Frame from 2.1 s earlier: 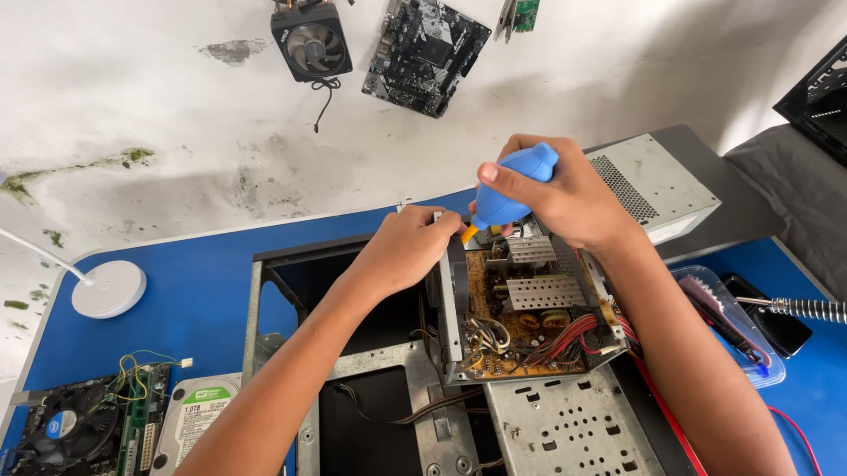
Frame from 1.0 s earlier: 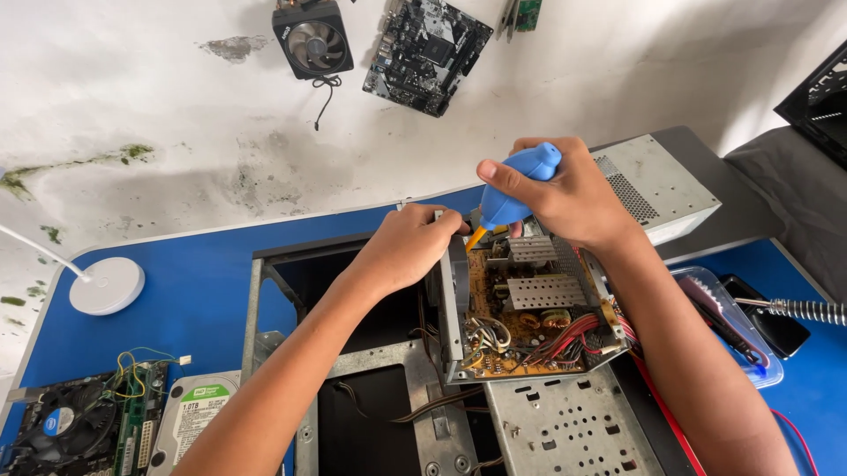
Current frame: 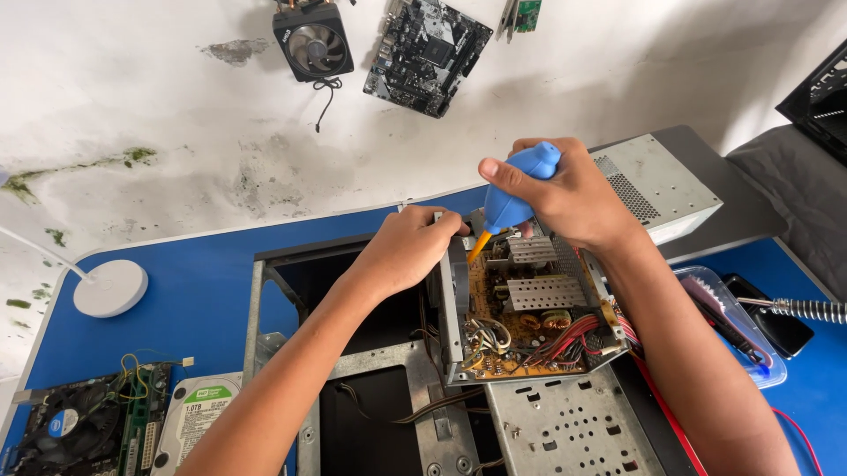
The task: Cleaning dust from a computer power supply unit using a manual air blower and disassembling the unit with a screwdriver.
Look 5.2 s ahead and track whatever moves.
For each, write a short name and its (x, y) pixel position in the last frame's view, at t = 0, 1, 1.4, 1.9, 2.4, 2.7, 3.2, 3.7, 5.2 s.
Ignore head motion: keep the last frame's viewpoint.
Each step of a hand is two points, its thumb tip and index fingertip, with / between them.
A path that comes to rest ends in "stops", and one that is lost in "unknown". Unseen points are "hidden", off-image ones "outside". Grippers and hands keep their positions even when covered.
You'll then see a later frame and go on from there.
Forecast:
right hand: (484, 165)/(501, 197) (489, 156)/(506, 190) (505, 148)/(500, 170) (508, 151)/(502, 174) (501, 157)/(511, 187) (492, 158)/(507, 191) (483, 169)/(505, 200) (482, 164)/(509, 199) (481, 170)/(516, 199)

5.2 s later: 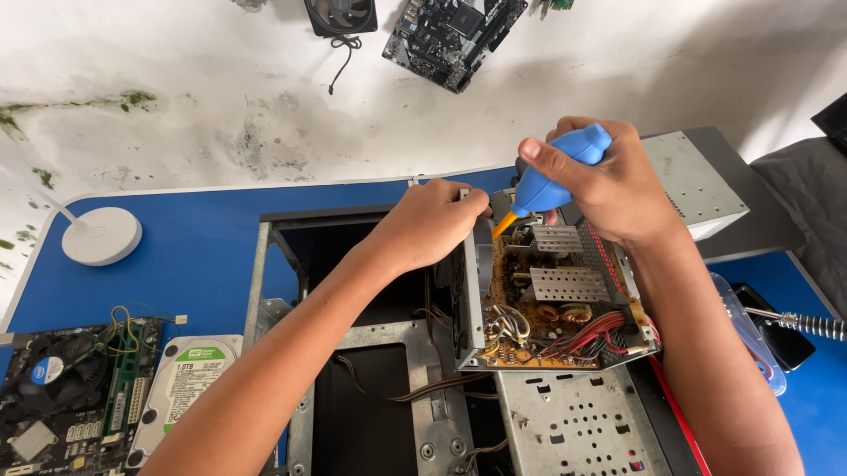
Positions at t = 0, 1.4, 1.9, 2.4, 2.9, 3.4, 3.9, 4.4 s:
blue rubber air blower: (556, 172) (599, 180) (575, 168) (551, 192) (547, 234) (548, 252) (568, 264) (566, 269)
left hand: (488, 198)/(465, 235) (483, 199)/(453, 236) (486, 198)/(450, 231) (480, 198)/(487, 237) (479, 203)/(435, 222) stops
right hand: (525, 146)/(557, 182) (594, 115)/(564, 162) (586, 88)/(562, 137) (525, 131)/(546, 180) (530, 146)/(527, 212) (521, 188)/(513, 230) (559, 184)/(560, 255) (564, 188)/(557, 262)

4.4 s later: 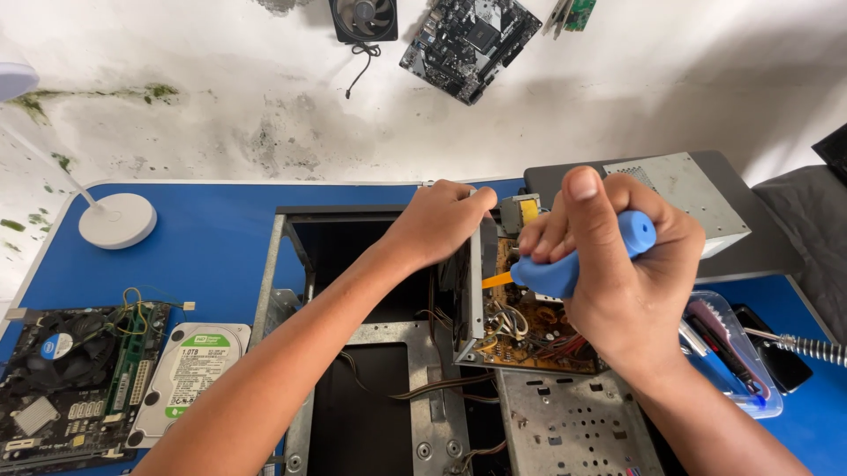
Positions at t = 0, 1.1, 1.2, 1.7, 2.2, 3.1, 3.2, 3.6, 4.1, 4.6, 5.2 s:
blue rubber air blower: (574, 262) (541, 239) (543, 240) (540, 238) (541, 240) (535, 238) (535, 240) (539, 240) (546, 244) stops
left hand: (491, 203)/(449, 222) (491, 195)/(488, 234) (489, 197)/(490, 234) (490, 195)/(491, 234) (491, 199)/(481, 238) (489, 200)/(456, 226) (493, 199)/(458, 228) (489, 202)/(454, 226) (493, 200)/(461, 235) (495, 200)/(463, 235) (494, 201)/(455, 229)
right hand: (577, 185)/(566, 257) (554, 151)/(543, 205) (554, 152)/(549, 204) (539, 157)/(563, 218) (526, 166)/(556, 218) (532, 165)/(519, 192) (534, 159)/(538, 198) (529, 171)/(535, 205) (532, 169)/(557, 220) (537, 170)/(567, 227) (531, 171)/(558, 216)

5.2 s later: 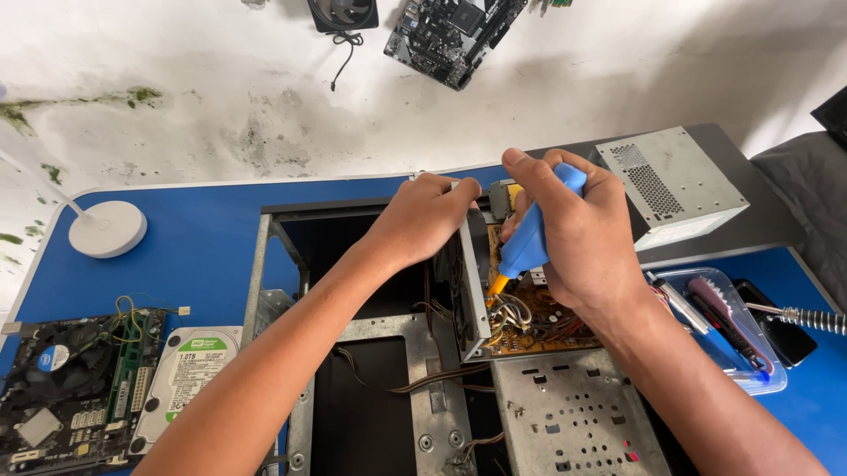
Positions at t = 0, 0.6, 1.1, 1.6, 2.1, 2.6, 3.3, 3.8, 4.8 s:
blue rubber air blower: (535, 229) (538, 230) (572, 247) (551, 259) (541, 257) (529, 251) (577, 250) (599, 234) (593, 274)
right hand: (509, 154)/(539, 200) (509, 157)/(538, 207) (560, 178)/(556, 221) (535, 175)/(552, 250) (523, 177)/(538, 240) (509, 172)/(509, 223) (564, 163)/(571, 233) (592, 162)/(580, 204) (538, 237)/(604, 287)

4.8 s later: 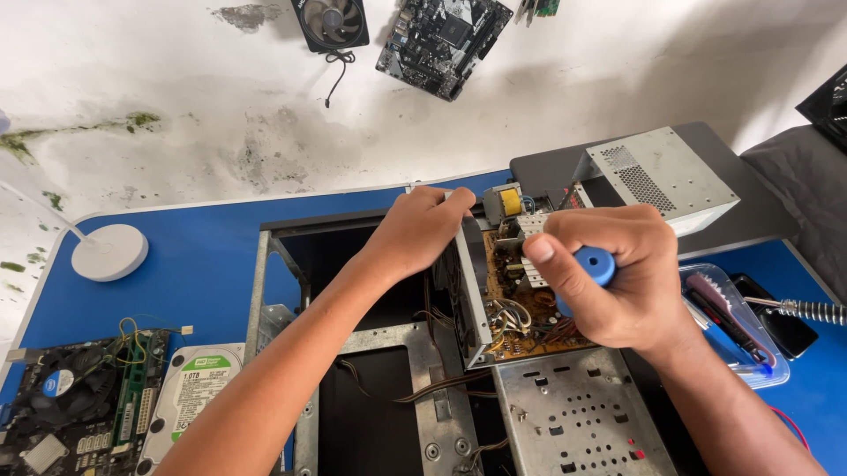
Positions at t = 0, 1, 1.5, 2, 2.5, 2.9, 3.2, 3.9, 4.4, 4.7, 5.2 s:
blue rubber air blower: (584, 272) (585, 260) (537, 265) (544, 243) (552, 251) (547, 248) (563, 256) (561, 245) (495, 216) (510, 182) (515, 206)
right hand: (528, 240)/(596, 285) (551, 196)/(573, 274) (476, 254)/(502, 293) (493, 211)/(542, 263) (520, 187)/(537, 256) (518, 194)/(518, 243) (527, 192)/(559, 272) (550, 187)/(547, 242) (449, 185)/(489, 229) (463, 126)/(479, 179) (464, 171)/(516, 227)

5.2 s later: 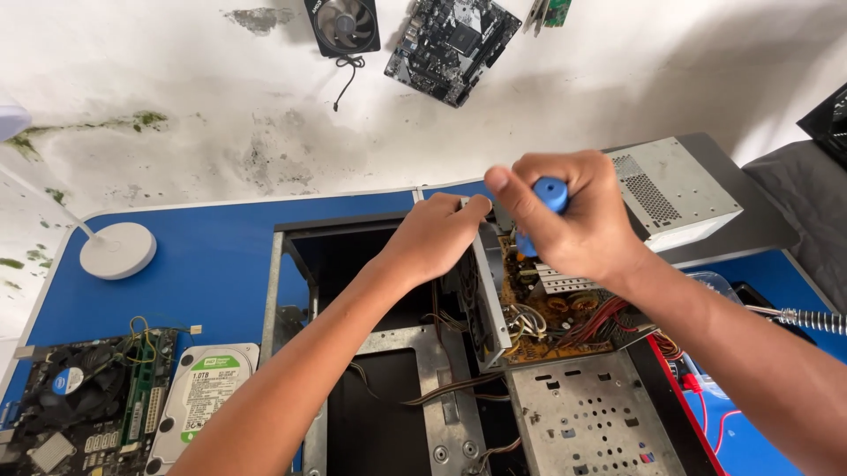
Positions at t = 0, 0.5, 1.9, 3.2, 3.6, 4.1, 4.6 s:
blue rubber air blower: (540, 213) (570, 199) (644, 209) (656, 199) (546, 158) (505, 161) (503, 160)
left hand: (487, 205)/(448, 233) (493, 201)/(470, 244) (491, 199)/(467, 242) (489, 206)/(453, 232) (489, 203)/(451, 232) (491, 198)/(477, 245) (488, 201)/(475, 248)
right hand: (491, 178)/(540, 233) (532, 148)/(543, 217) (638, 147)/(625, 206) (678, 141)/(650, 180) (497, 112)/(545, 173) (451, 131)/(471, 179) (456, 124)/(493, 176)

